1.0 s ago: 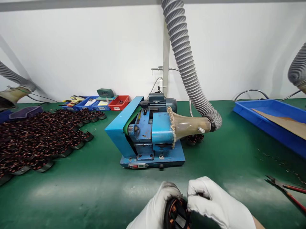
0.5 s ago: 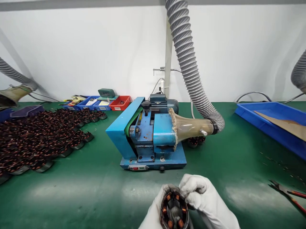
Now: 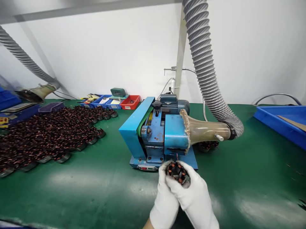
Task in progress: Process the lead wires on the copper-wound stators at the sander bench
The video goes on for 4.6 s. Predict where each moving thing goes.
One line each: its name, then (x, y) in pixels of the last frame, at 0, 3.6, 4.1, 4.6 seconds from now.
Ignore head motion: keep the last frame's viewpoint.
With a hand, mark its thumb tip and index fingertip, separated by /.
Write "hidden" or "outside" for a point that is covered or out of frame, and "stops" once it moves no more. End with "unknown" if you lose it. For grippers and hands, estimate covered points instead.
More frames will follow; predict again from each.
copper-wound stator: (177, 175) (182, 212) (185, 225) outside
left hand: (177, 172)/(170, 162) (181, 186)/(186, 202) unknown
right hand: (170, 179)/(175, 164) (196, 222)/(195, 215) (191, 221)/(192, 219) (208, 211)/(203, 204)

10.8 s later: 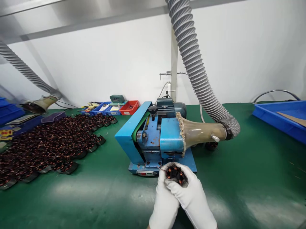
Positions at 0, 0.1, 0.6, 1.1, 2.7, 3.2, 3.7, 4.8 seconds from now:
copper-wound stator: (175, 176) (174, 172) (177, 173) (171, 213) outside outside hidden (173, 185)
left hand: (175, 173)/(171, 165) (174, 172)/(170, 162) (178, 174)/(173, 164) (182, 198)/(175, 194) unknown
right hand: (167, 180)/(171, 165) (166, 173)/(170, 162) (170, 178)/(172, 166) (204, 206)/(195, 204) outside (201, 203)/(198, 205) (204, 182)/(200, 188) (171, 183)/(176, 172)

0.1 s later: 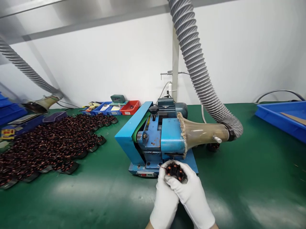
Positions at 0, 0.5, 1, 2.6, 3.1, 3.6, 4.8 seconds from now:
copper-wound stator: (175, 174) (178, 175) (172, 216) outside outside hidden (174, 188)
left hand: (175, 173)/(171, 164) (180, 176)/(174, 166) (184, 201)/(176, 197) unknown
right hand: (167, 175)/(170, 163) (171, 180)/(173, 167) (207, 211)/(197, 208) outside (203, 207)/(200, 209) (206, 186)/(202, 191) (172, 186)/(177, 174)

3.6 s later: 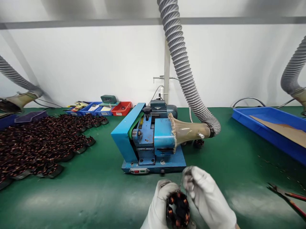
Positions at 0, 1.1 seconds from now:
right hand: (191, 169)/(188, 175) (163, 176)/(168, 167)

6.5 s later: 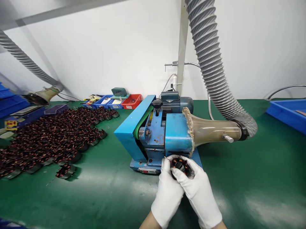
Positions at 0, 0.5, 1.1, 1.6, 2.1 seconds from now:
copper-wound stator: (181, 169) (181, 219) outside outside outside
right hand: (173, 167)/(174, 159) outside/(194, 209) outside/(207, 228) (242, 220)/(216, 187) (230, 191)/(224, 179)

